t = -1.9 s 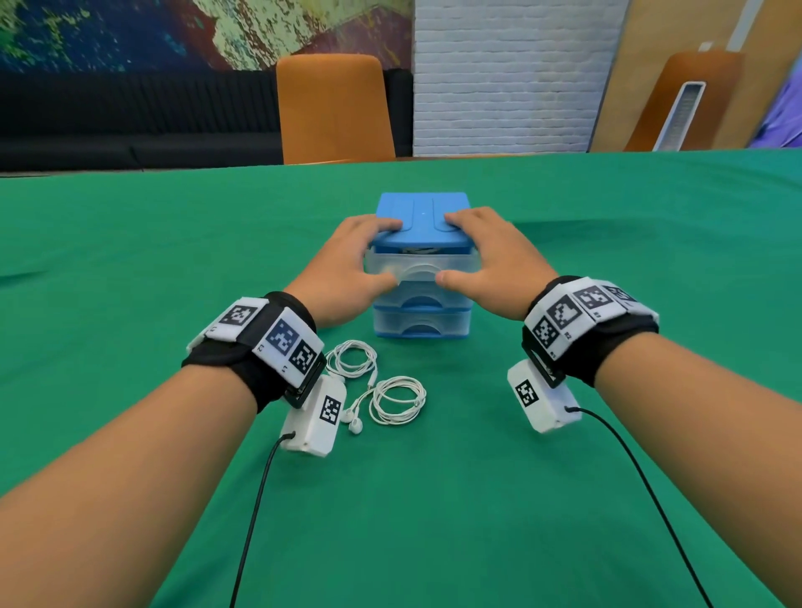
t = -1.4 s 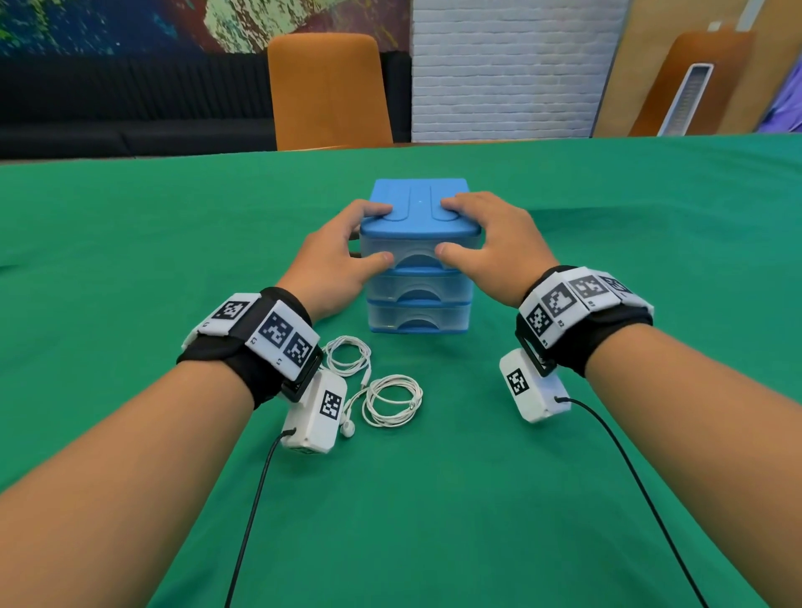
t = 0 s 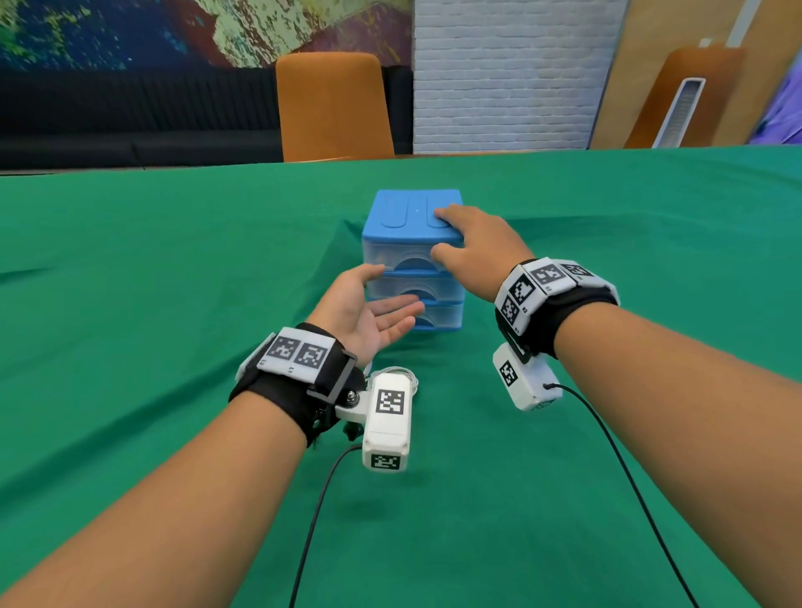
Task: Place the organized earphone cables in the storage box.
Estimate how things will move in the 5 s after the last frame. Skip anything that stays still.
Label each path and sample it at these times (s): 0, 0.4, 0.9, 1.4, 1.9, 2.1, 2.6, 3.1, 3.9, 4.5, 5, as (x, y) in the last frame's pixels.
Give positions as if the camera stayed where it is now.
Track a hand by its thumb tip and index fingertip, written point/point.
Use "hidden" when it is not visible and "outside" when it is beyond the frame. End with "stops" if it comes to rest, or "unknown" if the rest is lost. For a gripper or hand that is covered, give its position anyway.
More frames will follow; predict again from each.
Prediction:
translucent plastic drawer: (416, 287) (420, 296) (410, 322) stops
coiled white earphones: (399, 375) (399, 375) (399, 375) (399, 375) (376, 399) (377, 403) (380, 401) (376, 275) (405, 309) stops
left hand: (389, 271)/(389, 280) (390, 275)/(408, 285) (368, 309)/(398, 334) (357, 231)/(366, 218) (367, 236)/(381, 223) (365, 239)/(381, 225) (365, 240)/(381, 226) (368, 235)/(387, 229) (355, 235)/(382, 224) (357, 235)/(381, 222) (377, 239)/(390, 223)
right hand: (435, 245)/(438, 211) (441, 234)/(439, 210) (441, 233)/(437, 210) (409, 250)/(409, 253) (398, 407)/(405, 397) (401, 412)/(418, 399) (404, 394)/(412, 398) (390, 280)/(414, 275) (424, 313)/(432, 312) (440, 268)/(421, 282) (418, 335)/(422, 223)

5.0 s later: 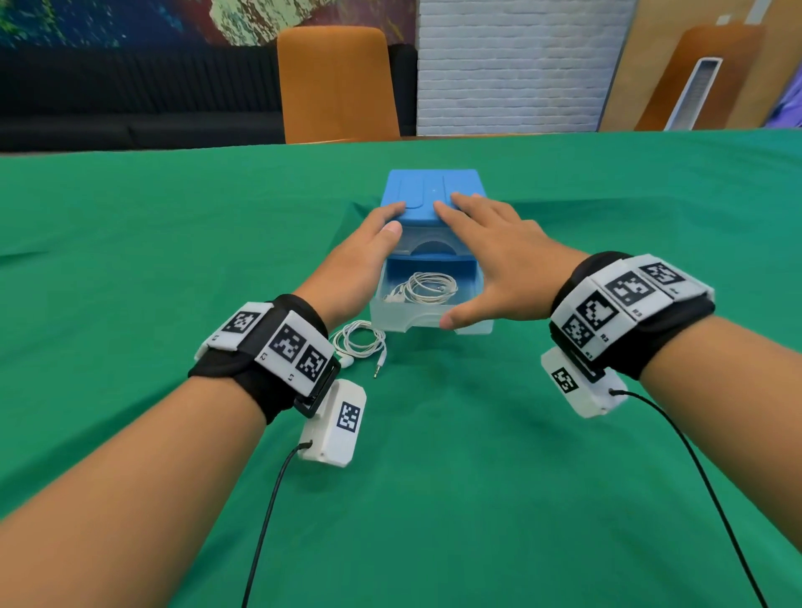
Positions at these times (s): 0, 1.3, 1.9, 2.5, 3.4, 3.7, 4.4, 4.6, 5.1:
translucent plastic drawer: (431, 303) (428, 271) (437, 280) stops
translucent plastic drawer: hidden (431, 302) hidden hidden (434, 304) (437, 322) (432, 346) stops
coiled white earphones: (358, 340) (358, 340) (357, 339) (376, 328) (444, 195) (449, 195) (439, 199) (423, 205) (414, 240)
left hand: (395, 219)/(408, 202) (395, 217)/(415, 204) (385, 241)/(386, 209) (364, 256)/(374, 248) (402, 278)/(406, 290) (397, 298)/(405, 310) (370, 282)/(358, 299) (374, 216)/(364, 211) (391, 237)/(389, 229)
right hand: (439, 323)/(442, 203) (440, 273)/(440, 201) (406, 338)/(363, 328) (390, 329)/(391, 321) (459, 185)/(465, 190) (460, 182)/(468, 187) (444, 182)/(463, 183) (434, 190)/(444, 185) (428, 228)/(428, 229)

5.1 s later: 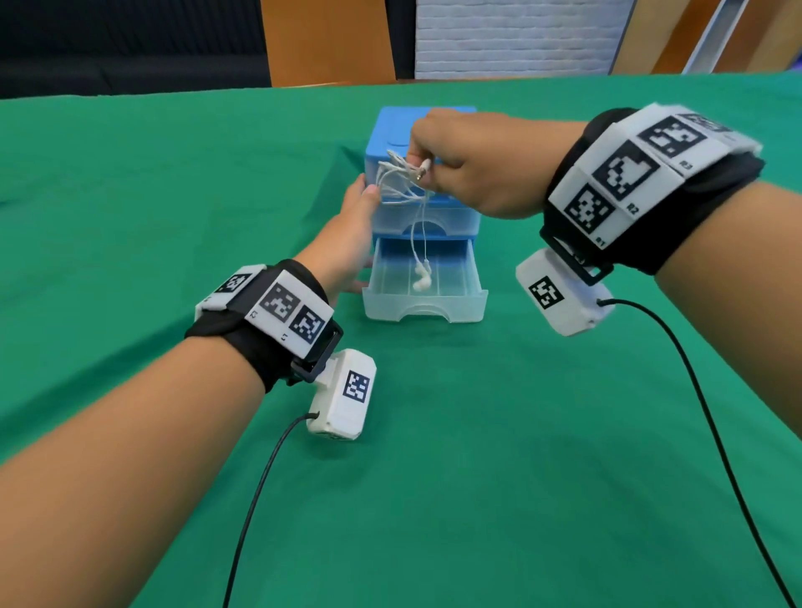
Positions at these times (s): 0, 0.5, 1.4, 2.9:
translucent plastic drawer: (425, 290) (425, 290) (418, 283) (424, 248)
coiled white earphones: (403, 179) (415, 268) (429, 267) hidden
left hand: (380, 177)/(379, 170) (387, 186)/(367, 161) (396, 166)/(397, 143) (389, 165)/(396, 153)
right hand: (419, 164)/(419, 166) (435, 260)/(443, 262) (440, 305)/(439, 257) (446, 239)/(447, 143)

